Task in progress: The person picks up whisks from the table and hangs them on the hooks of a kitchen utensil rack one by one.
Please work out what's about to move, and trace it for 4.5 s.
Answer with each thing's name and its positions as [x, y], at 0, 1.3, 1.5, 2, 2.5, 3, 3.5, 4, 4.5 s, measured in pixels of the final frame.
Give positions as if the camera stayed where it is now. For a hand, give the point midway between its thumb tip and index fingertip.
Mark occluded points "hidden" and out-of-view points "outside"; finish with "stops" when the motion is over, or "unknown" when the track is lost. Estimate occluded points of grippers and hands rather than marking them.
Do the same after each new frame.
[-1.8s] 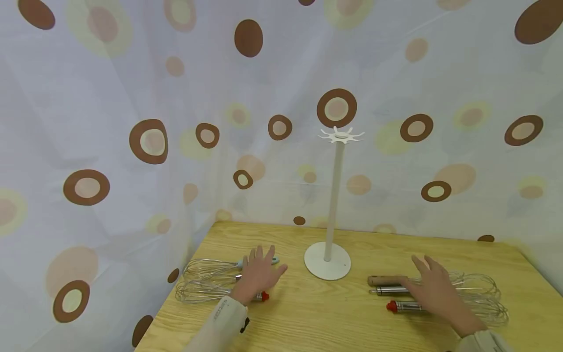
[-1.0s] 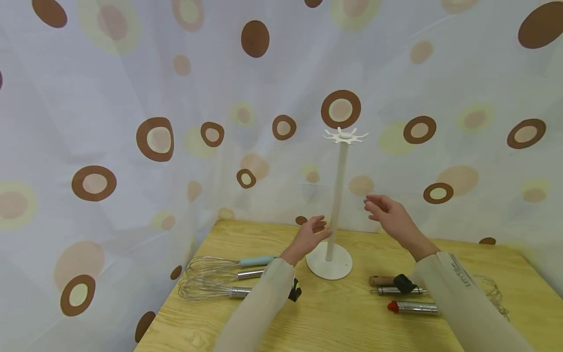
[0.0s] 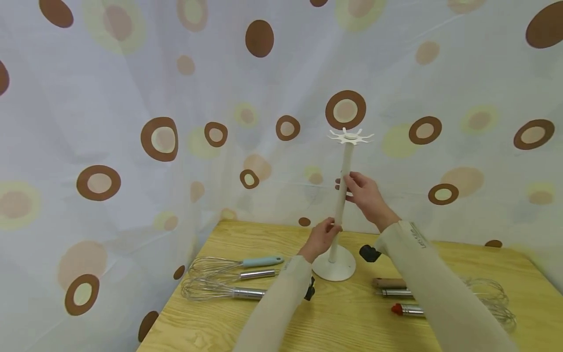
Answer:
white utensil rack: [340, 207] [339, 216] [339, 221] [339, 230] [341, 234] stops
left hand: [345, 223] [344, 236] [345, 241] [346, 252] [347, 257] [340, 254] [296, 261] [275, 282] [267, 289]
right hand: [346, 175] [342, 183] [342, 187] [343, 196] [344, 200] [359, 187] [378, 161] stops

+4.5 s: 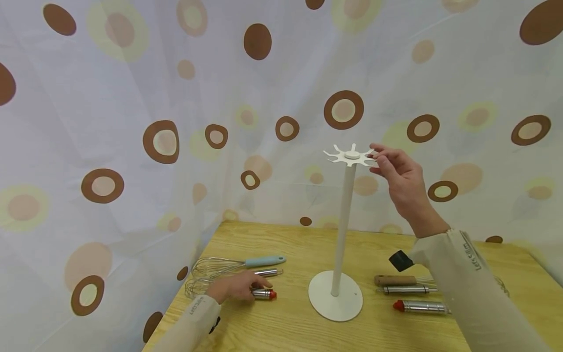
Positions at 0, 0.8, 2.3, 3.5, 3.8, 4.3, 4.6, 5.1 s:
red-capped steel whisk: [231, 291] [259, 276] [315, 209] [334, 212] stops
left hand: [270, 289] [294, 266] [326, 179] [332, 195] [314, 213] [289, 249] [278, 261] [267, 268]

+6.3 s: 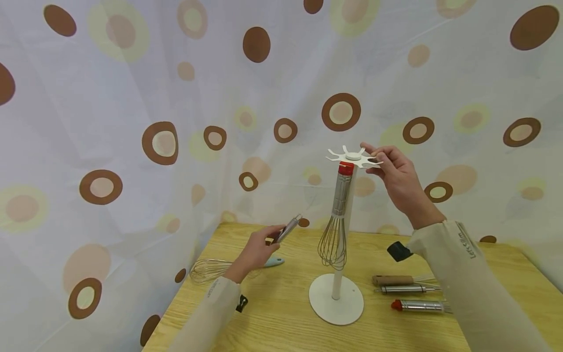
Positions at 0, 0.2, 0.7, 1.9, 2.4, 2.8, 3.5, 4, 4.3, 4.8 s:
small steel whisk: [274, 244] [284, 229] [302, 206] [318, 202] [325, 204] [325, 213] [327, 217] stops
blue-handled whisk: [237, 265] [237, 265] [237, 265] [237, 265] [237, 265] [237, 265] [237, 265] [237, 265] [238, 266] [250, 260]
left hand: [290, 233] [297, 217] [311, 195] [327, 190] [330, 193] [326, 199] [282, 236] [271, 255] [271, 258] [283, 249]

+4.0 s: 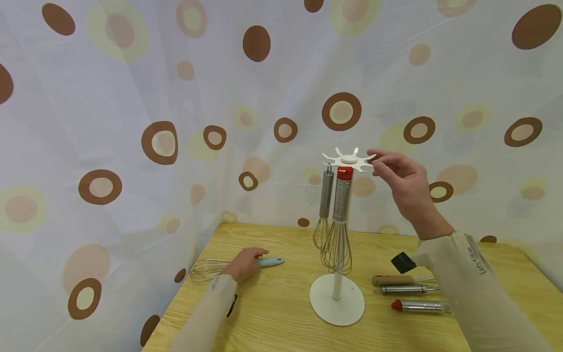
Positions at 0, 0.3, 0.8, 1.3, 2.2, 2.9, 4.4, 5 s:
blue-handled whisk: [238, 266] [239, 266] [251, 260] [275, 236] [299, 211] [311, 206] [323, 211] [318, 211]
left hand: [271, 255] [271, 258] [283, 249] [296, 217] [313, 184] [323, 181] [326, 164] [339, 165]
right hand: [377, 166] [377, 166] [377, 164] [379, 163] [380, 162] [380, 162] [379, 171] [386, 236]

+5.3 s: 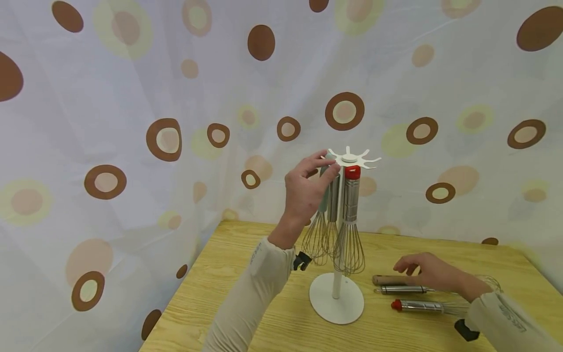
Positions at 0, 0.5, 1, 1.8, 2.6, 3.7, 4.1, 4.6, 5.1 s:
red-capped steel whisk: [446, 308] [446, 308] [448, 308] [447, 308] [430, 292] [389, 246] [375, 225] [367, 216] [361, 215]
left hand: [340, 165] [337, 163] [332, 164] [332, 164] [332, 164] [327, 161] [325, 162] stops
right hand: [398, 271] [411, 291] [411, 300] [406, 300] [398, 277] [384, 216] [375, 195] [369, 184] [361, 185]

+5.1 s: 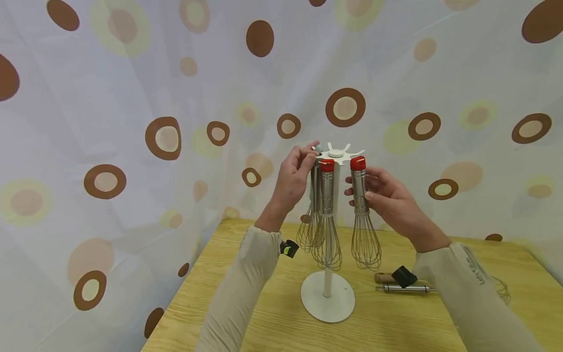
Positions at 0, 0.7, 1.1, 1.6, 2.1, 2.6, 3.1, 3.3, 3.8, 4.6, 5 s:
red-capped steel whisk: [362, 213] [355, 214] [348, 216] [340, 217] stops
steel whisk with hanging loop: [433, 288] [433, 288] [433, 288] [433, 288] [433, 288] [435, 289] [438, 294] [438, 294] [437, 295] [422, 276] [404, 269]
right hand: [362, 182] [357, 186] [358, 192] [377, 223] [393, 257] [397, 281] [401, 291] [400, 291] [399, 287] [390, 254] [384, 234]

